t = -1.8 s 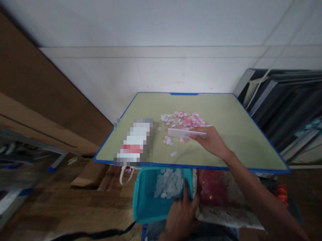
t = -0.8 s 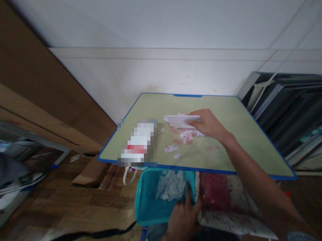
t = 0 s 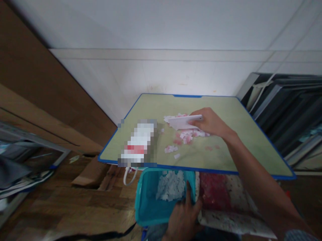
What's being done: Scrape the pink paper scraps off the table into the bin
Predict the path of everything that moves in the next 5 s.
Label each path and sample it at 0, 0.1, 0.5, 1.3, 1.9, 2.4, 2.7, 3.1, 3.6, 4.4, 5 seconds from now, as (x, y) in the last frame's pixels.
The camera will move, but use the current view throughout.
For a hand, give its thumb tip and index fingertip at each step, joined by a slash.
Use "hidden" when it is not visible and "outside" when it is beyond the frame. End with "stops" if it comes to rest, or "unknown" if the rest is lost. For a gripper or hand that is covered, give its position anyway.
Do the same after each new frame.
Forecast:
white plastic scraper: (184, 122) (182, 123) (185, 127) (200, 142) (225, 155) (234, 151) (228, 149) (219, 153) (221, 154) (209, 158) (211, 152)
pile of pink paper scraps: (187, 131) (188, 132) (185, 119) (190, 125) stops
right hand: (190, 123)/(192, 127) (189, 124)/(189, 127) (192, 128)/(191, 131) (205, 141)/(205, 146) (227, 156)/(227, 161) (236, 152)/(237, 156) (233, 150)/(234, 155) (224, 153)/(225, 159) (223, 156)/(223, 160) (214, 159)/(211, 161) (212, 154)/(208, 153)

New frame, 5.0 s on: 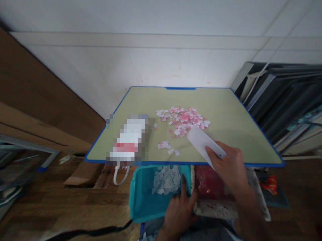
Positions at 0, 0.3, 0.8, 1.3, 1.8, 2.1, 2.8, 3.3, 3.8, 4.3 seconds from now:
white plastic scraper: (205, 145) (198, 152) (196, 163) (198, 158) (193, 152) (190, 162) (190, 153) (183, 158) (188, 153) (199, 154)
right hand: (206, 148)/(201, 147) (201, 155)/(196, 155) (200, 164)/(196, 165) (201, 160)/(196, 162) (197, 155)/(191, 157) (194, 164)/(187, 165) (195, 156)/(191, 159) (188, 158)/(183, 161) (191, 155)/(185, 156) (203, 158)/(195, 157)

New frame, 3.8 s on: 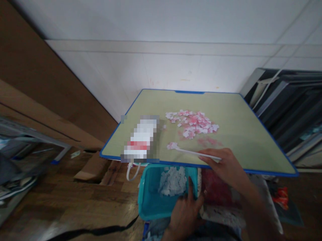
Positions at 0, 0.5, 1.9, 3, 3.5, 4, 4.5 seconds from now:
white plastic scraper: (197, 154) (209, 156) (188, 162) (198, 148) (195, 149) (189, 150) (186, 152)
right hand: (201, 156)/(194, 157) (213, 160)/(205, 159) (195, 164)/(191, 165) (204, 148)/(200, 144) (200, 149)/(197, 151) (193, 151)/(194, 158) (189, 153)/(191, 160)

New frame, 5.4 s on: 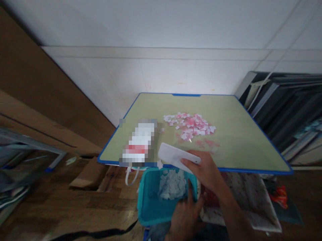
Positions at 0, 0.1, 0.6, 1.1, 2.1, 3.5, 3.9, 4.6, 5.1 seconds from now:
white plastic scraper: (179, 157) (177, 157) (176, 162) (205, 150) (205, 156) (184, 158) (185, 159) (190, 158) (209, 156)
right hand: (183, 160)/(182, 164) (181, 160)/(179, 163) (181, 165)/(178, 168) (208, 154)/(203, 150) (208, 157)/(204, 158) (187, 159)/(190, 166) (188, 161)/(191, 167) (194, 157)/(194, 162) (213, 155)/(212, 157)

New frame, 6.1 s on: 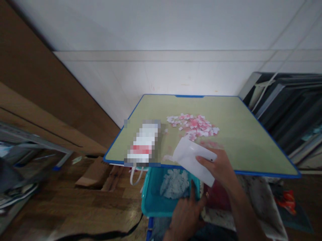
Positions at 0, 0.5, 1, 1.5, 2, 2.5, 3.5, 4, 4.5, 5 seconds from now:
white plastic scraper: (194, 160) (203, 164) (204, 165) (202, 160) (224, 160) (210, 160) (197, 162) (213, 161) (212, 166) (192, 161)
right hand: (198, 156)/(197, 159) (205, 162)/(205, 166) (206, 162)/(206, 167) (205, 159)/(203, 161) (226, 159)/(225, 160) (213, 158)/(211, 159) (201, 159)/(198, 160) (217, 160)/(214, 161) (216, 166)/(216, 173) (196, 161)/(197, 168)

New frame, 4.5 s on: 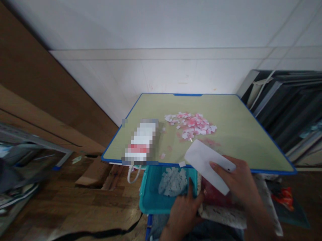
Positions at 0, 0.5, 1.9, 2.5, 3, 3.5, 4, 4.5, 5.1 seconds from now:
white plastic scraper: (209, 164) (189, 159) (189, 162) (203, 154) (197, 152) (208, 149) (212, 152) (203, 141) (191, 128)
right hand: (213, 164)/(213, 170) (193, 159)/(194, 166) (191, 162)/(191, 169) (206, 155)/(204, 154) (200, 152)/(198, 152) (214, 148)/(212, 150) (215, 151)/(213, 151) (205, 142)/(199, 140) (196, 131)/(190, 132)

